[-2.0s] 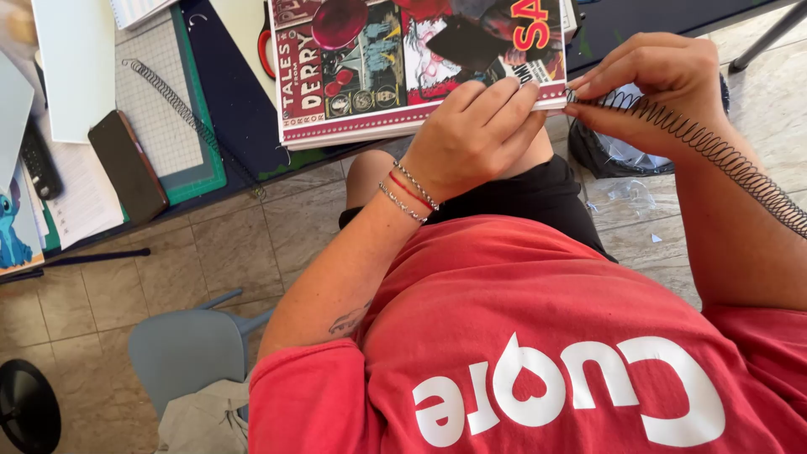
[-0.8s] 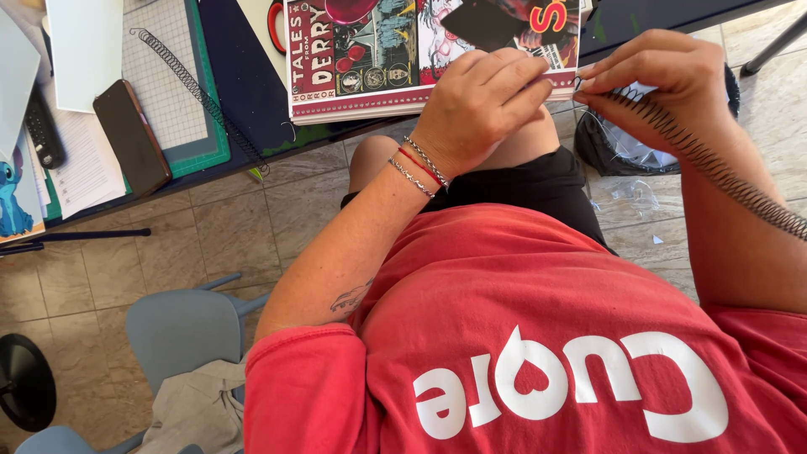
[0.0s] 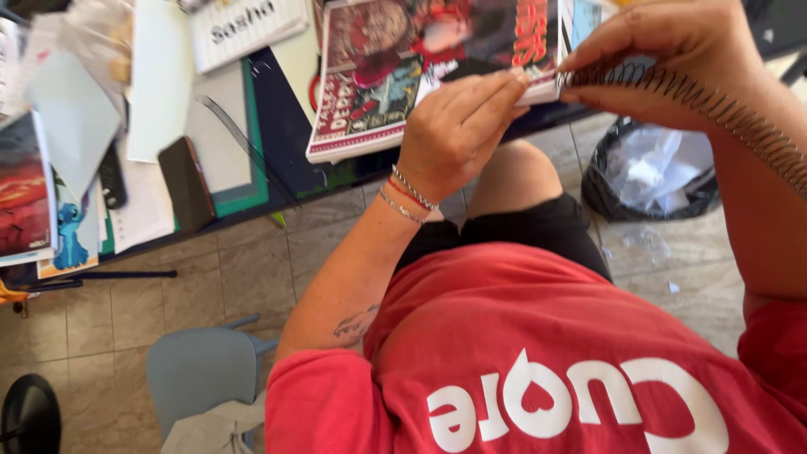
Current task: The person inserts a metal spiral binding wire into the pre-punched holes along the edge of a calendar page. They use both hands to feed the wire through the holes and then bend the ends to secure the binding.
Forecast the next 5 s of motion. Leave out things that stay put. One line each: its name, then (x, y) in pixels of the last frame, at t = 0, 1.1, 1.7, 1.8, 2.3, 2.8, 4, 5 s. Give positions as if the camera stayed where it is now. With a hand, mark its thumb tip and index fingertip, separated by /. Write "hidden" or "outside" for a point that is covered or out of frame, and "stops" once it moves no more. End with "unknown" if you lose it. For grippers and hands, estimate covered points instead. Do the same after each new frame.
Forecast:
punched calendar with horror comic cover: (429, 57) (418, 60) (411, 49) (408, 41) (402, 36) (409, 43) (431, 86) (433, 85)
black spiral binding wire: (706, 101) (649, 106) (647, 59) (648, 39) outside (645, 28) (637, 183) (639, 213)
left hand: (523, 105)/(524, 78) (503, 135)/(516, 130) (510, 111)/(515, 103) (499, 101)/(505, 91) (487, 85)/(493, 78) (494, 96)/(492, 92) (511, 170)/(523, 167) (520, 171)/(531, 166)
right hand: (568, 95)/(573, 63) (551, 127)/(555, 93) (554, 101)/(564, 58) (549, 86)/(563, 40) (543, 49)/(546, 12) (556, 88)/(556, 24) (560, 181)/(585, 156) (545, 176)/(562, 169)

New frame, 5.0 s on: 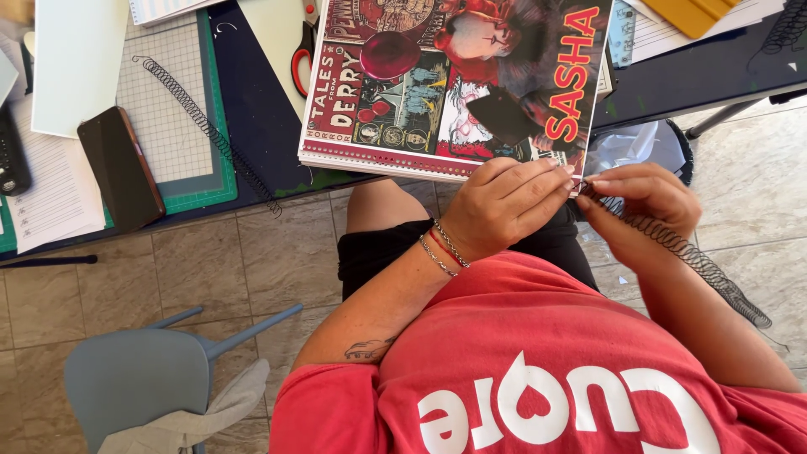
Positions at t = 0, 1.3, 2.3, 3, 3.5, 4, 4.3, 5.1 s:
punched calendar with horror comic cover: (454, 78) (452, 73) (459, 76) (459, 76) (459, 76) (464, 78) (465, 64) (458, 55)
black spiral binding wire: (681, 246) (689, 270) (705, 338) (622, 286) (577, 246) (615, 221) (644, 187) (653, 122)
left hand: (558, 192)/(572, 187) (562, 196)/(567, 197) (594, 244)/(616, 227) (542, 240)/(547, 240) (562, 255)/(559, 244) (539, 185)/(554, 183) (568, 166)/(567, 147) (568, 145)/(569, 131)
right hand: (573, 194)/(598, 189) (575, 208)/(586, 196) (612, 223)/(601, 209) (587, 315)/(534, 280) (575, 267)/(585, 235) (602, 230)/(613, 213) (620, 186)/(632, 171) (638, 123)/(637, 106)

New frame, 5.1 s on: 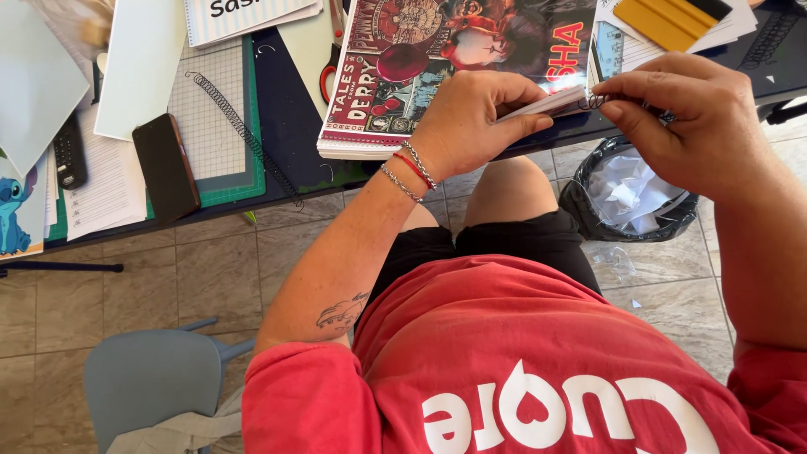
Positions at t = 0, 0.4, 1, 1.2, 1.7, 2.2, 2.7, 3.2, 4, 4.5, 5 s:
punched calendar with horror comic cover: (456, 57) (457, 60) (457, 85) (455, 90) (455, 93) (454, 95) (454, 99) (451, 103) stops
black spiral binding wire: (618, 101) (650, 108) (594, 173) (596, 175) (601, 178) (615, 178) (612, 167) (598, 174) (597, 181) (592, 180) (587, 182)
left hand: (546, 121)/(547, 111) (546, 130)/(548, 119) (562, 175)/(553, 160) (563, 172)/(553, 161) (559, 161)/(546, 160) (558, 155)/(551, 156) (559, 155)/(553, 153) (560, 166)/(553, 156) (561, 169)/(560, 150) (541, 157)/(556, 158) (553, 169)/(544, 162)
right hand: (606, 102)/(604, 88) (607, 105)/(599, 89) (586, 176)/(586, 162) (585, 178)/(585, 165) (582, 180)/(587, 168) (584, 175)/(588, 161) (585, 160)/(590, 149) (584, 174)/(589, 165) (579, 179)/(584, 171) stops

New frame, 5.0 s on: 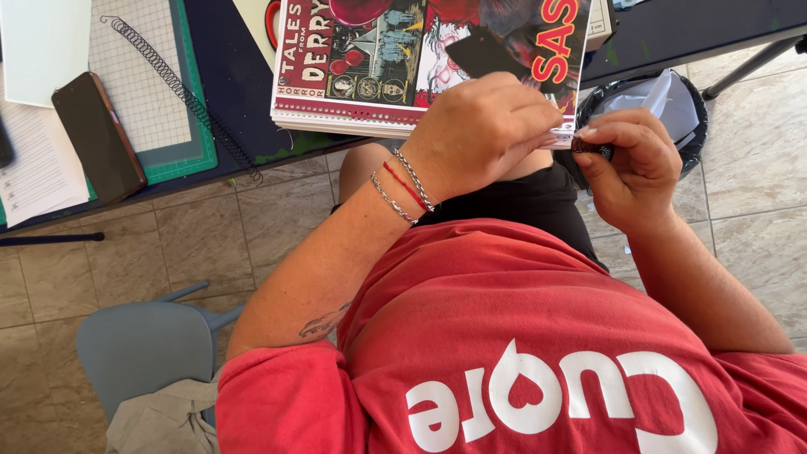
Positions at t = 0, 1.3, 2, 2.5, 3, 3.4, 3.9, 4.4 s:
punched calendar with horror comic cover: (426, 53) (447, 26) (461, 17) (455, 36) (444, 45) (439, 51) (435, 49) (432, 51)
left hand: (552, 138)/(542, 129) (576, 152)/(562, 132) (581, 150)/(579, 113) (549, 115)/(573, 99) (551, 123)/(569, 111) (554, 132)/(567, 129) (542, 138)/(557, 130) (554, 128)/(562, 115)
right hand: (579, 148)/(590, 137) (577, 148)/(585, 141) (583, 149)/(589, 140) (589, 135)/(590, 117) (592, 128)/(585, 112) (591, 134)/(585, 120) (587, 141)/(584, 122) (590, 142)/(593, 123)

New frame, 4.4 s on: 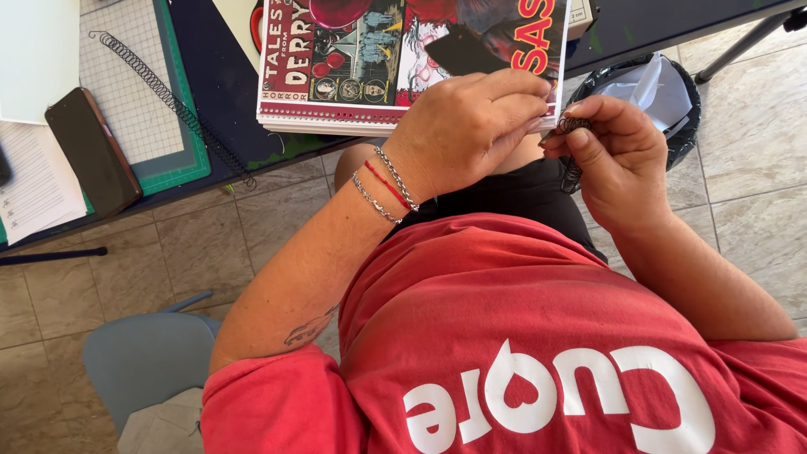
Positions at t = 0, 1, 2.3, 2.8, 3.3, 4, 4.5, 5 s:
punched calendar with horror comic cover: (411, 50) (410, 52) (407, 53) (405, 55) (403, 59) (412, 44) (416, 34) (415, 28)
black spiral binding wire: (571, 141) (576, 133) (578, 141) (578, 140) (578, 141) (584, 137) (584, 145) (603, 144)
left hand: (535, 121)/(542, 108) (538, 139)/(542, 122) (523, 141)/(541, 130) (533, 134)/(547, 89) (519, 141)/(519, 122) (531, 124)/(536, 119) (535, 130)/(544, 120) (541, 127)/(551, 120)
right hand: (573, 133)/(575, 113) (574, 129)/(573, 112) (570, 151)/(582, 131) (567, 150)/(578, 128) (565, 150)/(577, 132) (573, 147)/(576, 127) (563, 164)/(579, 138) (576, 147)/(578, 136)

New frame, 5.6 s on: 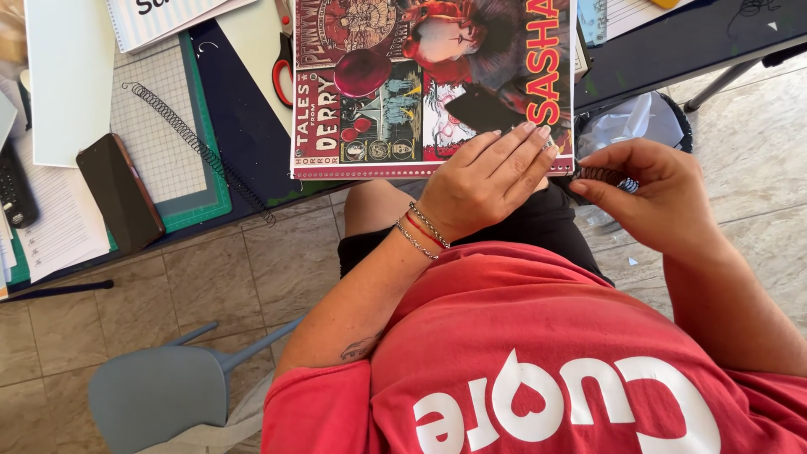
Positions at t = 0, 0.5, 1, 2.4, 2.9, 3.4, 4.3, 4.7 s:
punched calendar with horror comic cover: (434, 78) (437, 80) (436, 85) (366, 51) (366, 55) (369, 61) (428, 76) (427, 82)
black spiral binding wire: (610, 178) (617, 180) (619, 165) hidden hidden (648, 9) hidden hidden
left hand: (545, 173)/(554, 149) (542, 168)/(557, 148) (542, 162)/(557, 146) (562, 19)/(537, 27) (558, 38)/(528, 44) (556, 48)/(528, 53) (552, 132)/(563, 118) (541, 148)/(552, 132)
right hand: (573, 186)/(588, 170) (582, 182)/(595, 170) (590, 173)/(591, 150) unknown

